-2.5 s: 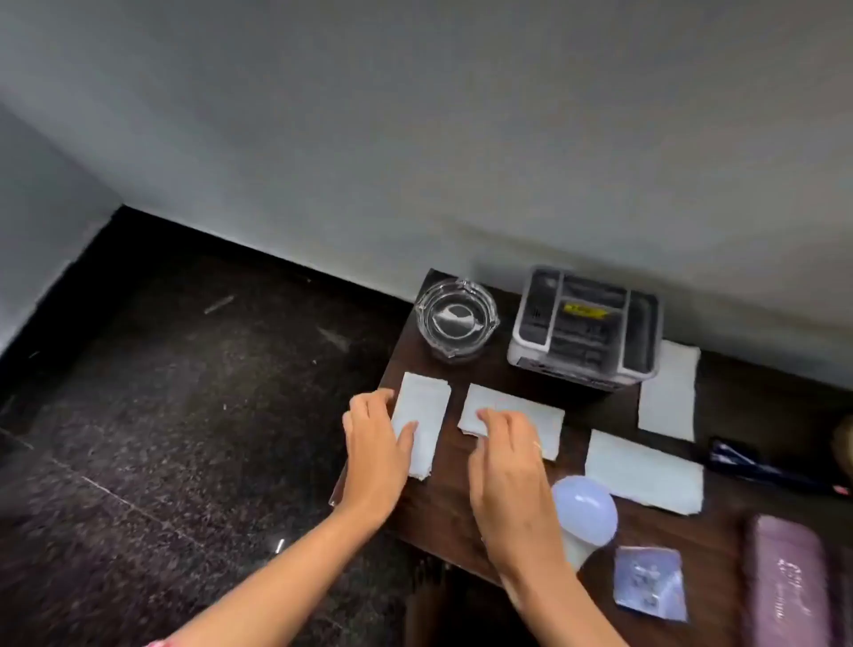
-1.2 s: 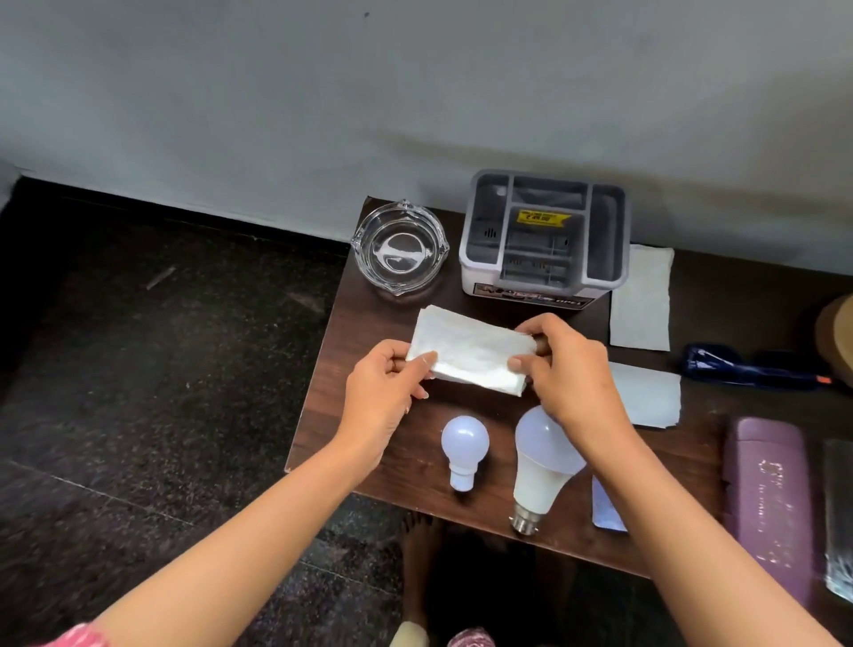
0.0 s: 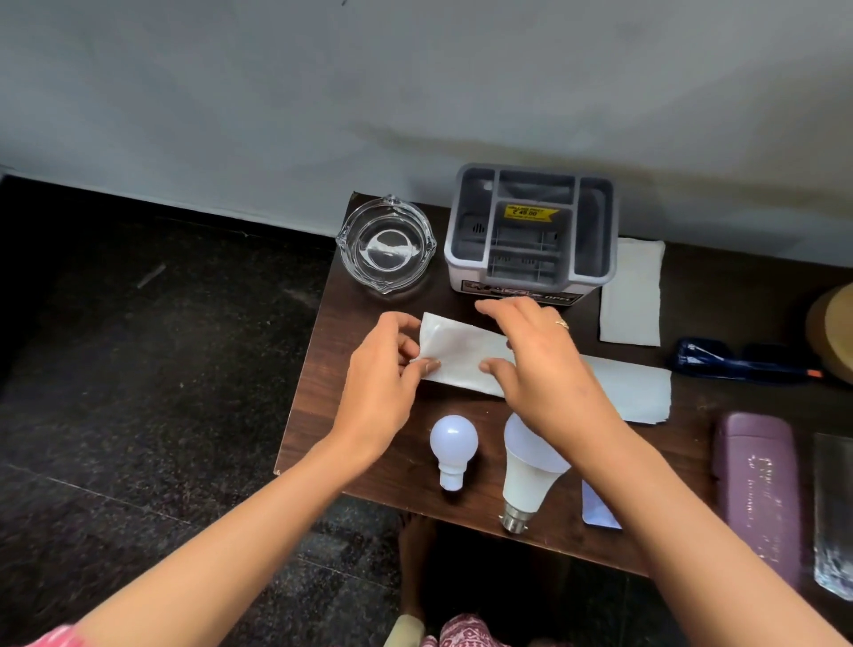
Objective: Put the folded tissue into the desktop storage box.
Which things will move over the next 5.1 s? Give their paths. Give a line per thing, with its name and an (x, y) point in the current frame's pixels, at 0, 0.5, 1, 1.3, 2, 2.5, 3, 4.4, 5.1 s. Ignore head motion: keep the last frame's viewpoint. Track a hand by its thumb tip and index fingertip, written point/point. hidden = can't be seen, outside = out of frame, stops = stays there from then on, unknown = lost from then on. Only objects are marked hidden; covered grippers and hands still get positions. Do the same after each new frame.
folded white tissues: (464, 355) (518, 278) (553, 142) (555, 122) (551, 169) stops
folded white tissues: (629, 391) (629, 391) (629, 391) (629, 391) (629, 391) (629, 391) (590, 385) (649, 275) (653, 287)
left hand: (436, 357)/(429, 329) (488, 283)/(488, 251) (504, 147)/(521, 130) (503, 129)/(516, 114) (518, 170)/(511, 165) (570, 210)/(557, 192) (563, 369)/(575, 331) (626, 341)/(625, 278) (641, 343)/(627, 281)
right hand: (482, 356)/(476, 298) (533, 276)/(521, 240) (586, 141)/(569, 126) (582, 131)/(571, 115) (563, 185)/(564, 161) (656, 166)/(647, 141) (602, 378)/(596, 341) (662, 276)/(673, 241) (657, 289)/(683, 272)

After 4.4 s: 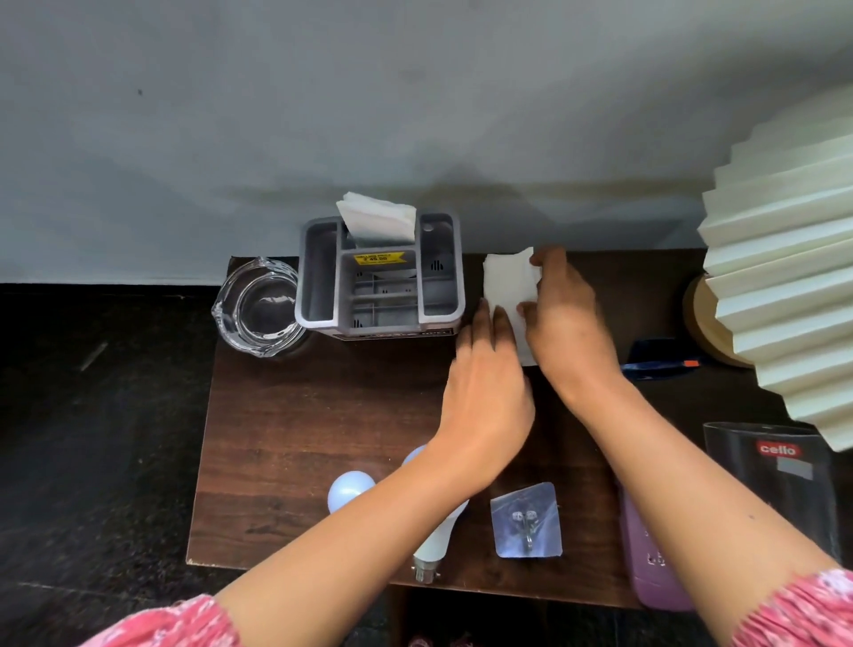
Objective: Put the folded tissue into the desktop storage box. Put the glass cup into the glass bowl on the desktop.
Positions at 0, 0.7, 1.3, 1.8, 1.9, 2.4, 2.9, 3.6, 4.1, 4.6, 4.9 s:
folded white tissues: (512, 296) (521, 305) (440, 274) (382, 279) (369, 276) (379, 281) (384, 291) (381, 296) (378, 284) stops
left hand: (508, 363)/(498, 299) (519, 365)/(498, 303) (409, 295)/(401, 264) (340, 295)/(345, 290) (329, 292)/(335, 287) (341, 295)/(344, 292) (339, 300)/(345, 279) (349, 296)/(338, 272) (367, 302)/(342, 257) (590, 422)/(601, 392) (754, 502)/(742, 441)
right hand: (531, 292)/(535, 255) (532, 304)/(556, 281) (438, 281)/(442, 259) (409, 280)/(388, 239) (398, 277)/(373, 236) (416, 288)/(404, 275) (401, 293)/(402, 269) (407, 291)/(411, 260) (456, 310)/(439, 282) (628, 405)/(601, 363) (798, 505)/(765, 458)

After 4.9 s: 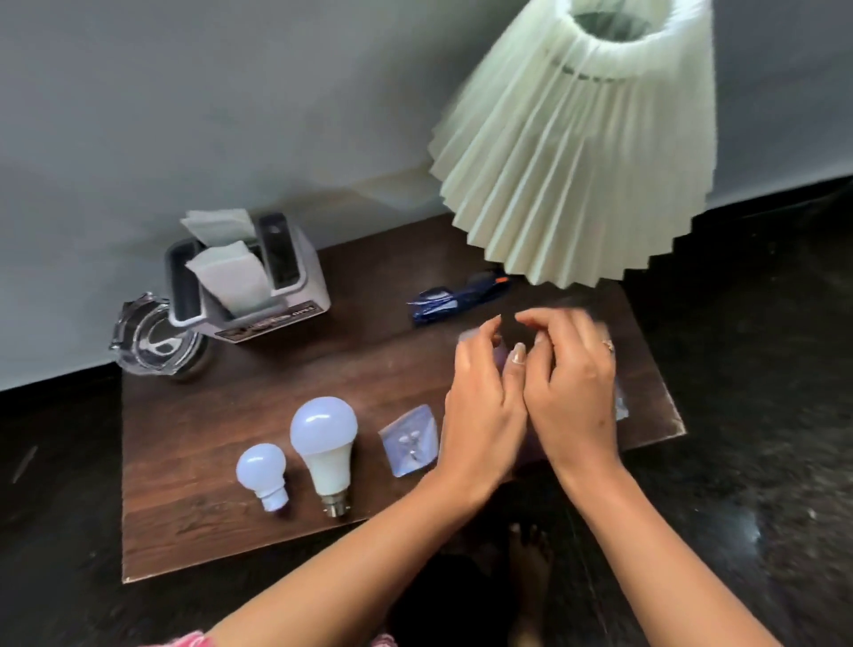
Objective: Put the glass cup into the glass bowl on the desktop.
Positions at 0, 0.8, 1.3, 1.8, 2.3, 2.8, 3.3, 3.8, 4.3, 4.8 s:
clear drinking glass with red label: (621, 400) (564, 350) (504, 371) (329, 357) (128, 358) (108, 317) stops
left hand: (518, 346)/(509, 311) (583, 343)/(530, 296) (500, 371)/(447, 302) (295, 367)/(230, 304) (112, 384)/(41, 338) (107, 356)/(38, 309) (123, 345)/(45, 303) (125, 348)/(50, 303) (138, 367)/(51, 328) (185, 517)/(163, 496)
right hand: (540, 337)/(520, 315) (586, 340)/(599, 314) (511, 352)/(523, 315) (314, 346)/(331, 295) (113, 377)/(73, 309) (126, 353)/(89, 283) (139, 346)/(115, 284) (130, 349)/(112, 283) (125, 365)/(130, 306) (161, 462)/(133, 440)

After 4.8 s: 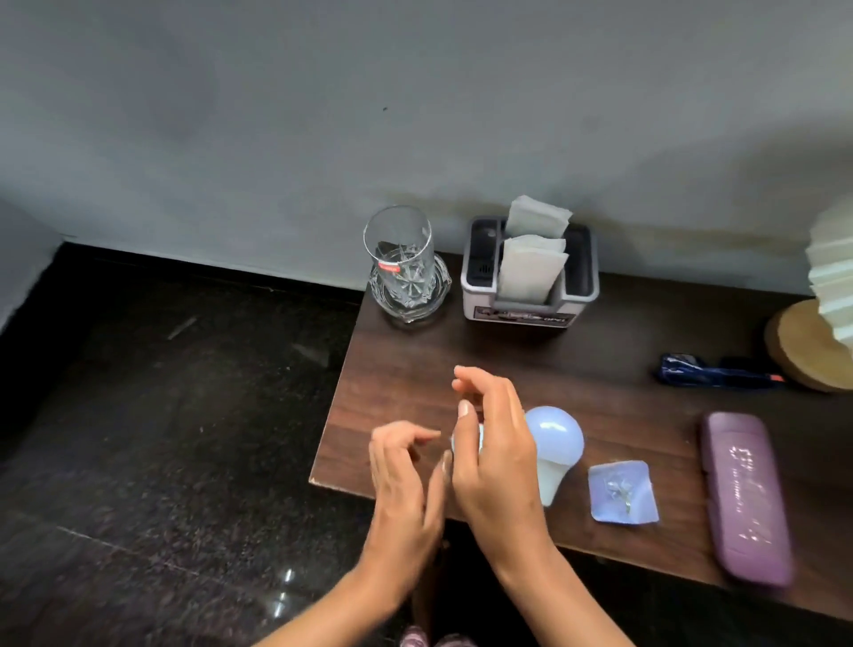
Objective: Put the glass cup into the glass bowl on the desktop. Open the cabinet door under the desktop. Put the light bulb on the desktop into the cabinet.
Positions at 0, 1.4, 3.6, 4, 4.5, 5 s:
dark wooden cabinet door: hidden (447, 535) hidden outside stops
left hand: (444, 460)/(436, 433) (557, 607)/(525, 585) unknown
right hand: (463, 405)/(447, 373) (561, 617)/(593, 638) unknown

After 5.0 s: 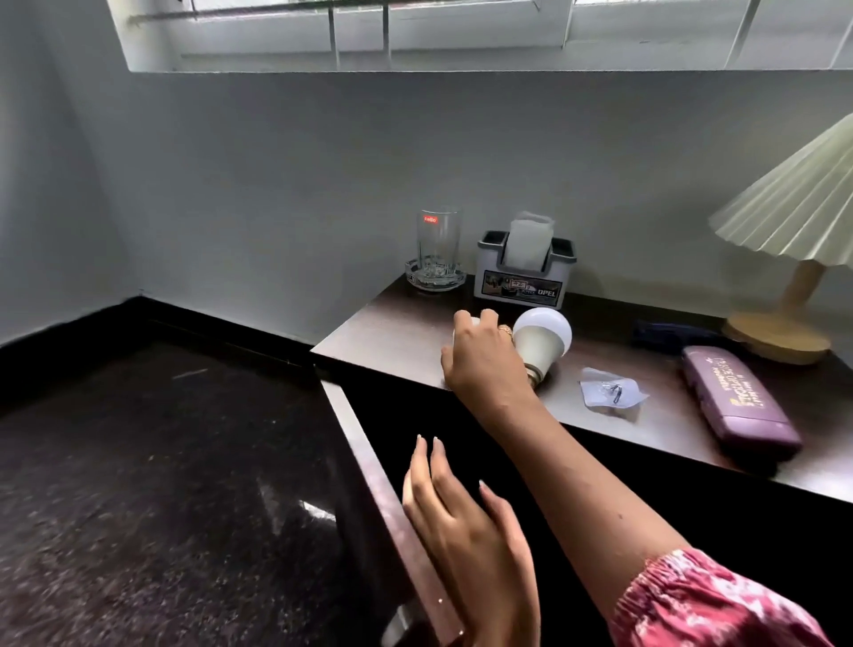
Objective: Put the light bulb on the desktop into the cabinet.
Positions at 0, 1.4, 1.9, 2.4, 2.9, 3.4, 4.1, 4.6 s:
small white light bulb: (475, 324) (442, 470) (417, 506) (457, 454) (464, 448) stops
left hand: (479, 480)/(447, 443) (437, 495)/(431, 446) (414, 518)/(411, 476) (444, 459)/(449, 441) (457, 452)/(467, 438) (455, 439)/(456, 424) (442, 434)/(441, 419) (487, 373)/(483, 364)
right hand: (454, 342)/(462, 327) (431, 482)/(450, 441) (416, 518)/(430, 479) (455, 467)/(464, 433) (461, 457)/(468, 429) (463, 450)/(470, 428) (484, 451)/(486, 425) (512, 478)/(498, 464)

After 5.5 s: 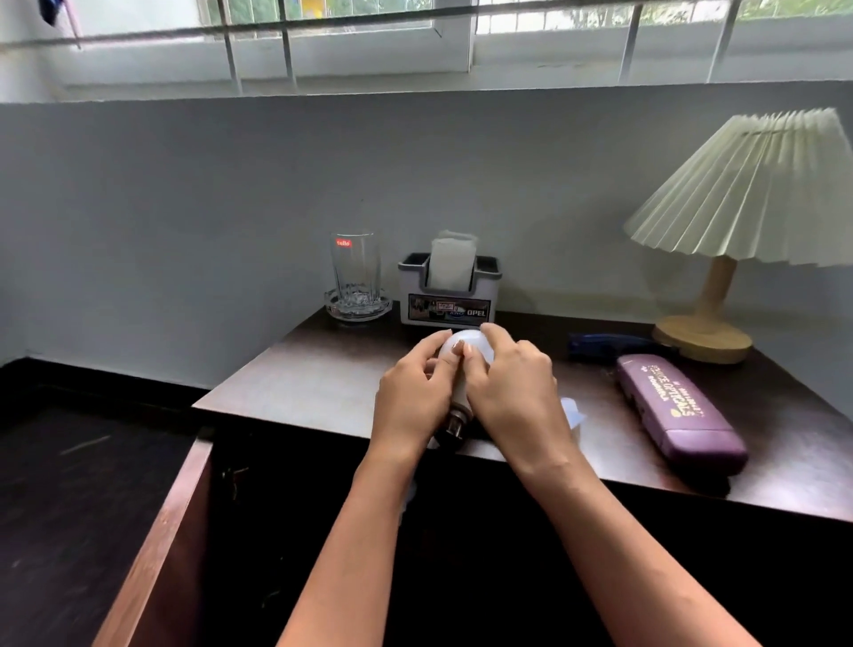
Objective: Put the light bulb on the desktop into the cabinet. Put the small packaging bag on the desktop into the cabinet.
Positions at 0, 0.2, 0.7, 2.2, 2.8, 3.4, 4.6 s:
large white light bulb: (464, 374) (465, 386) (467, 586) (464, 483) (455, 489) stops
small bluish packet with metal hook: (570, 414) (570, 414) (570, 414) (570, 414) (570, 414) (570, 414) (578, 553)
left hand: (459, 342)/(456, 329) (468, 346)/(461, 330) (466, 552)/(456, 502) (451, 489)/(448, 464) (456, 529)/(446, 492) (504, 396)/(513, 384) (541, 519)/(549, 522)
right hand: (467, 337)/(479, 313) (471, 355)/(491, 306) (462, 584)/(480, 488) (462, 503)/(486, 458) (480, 520)/(494, 485) (594, 450)/(591, 434) (582, 545)/(594, 534)

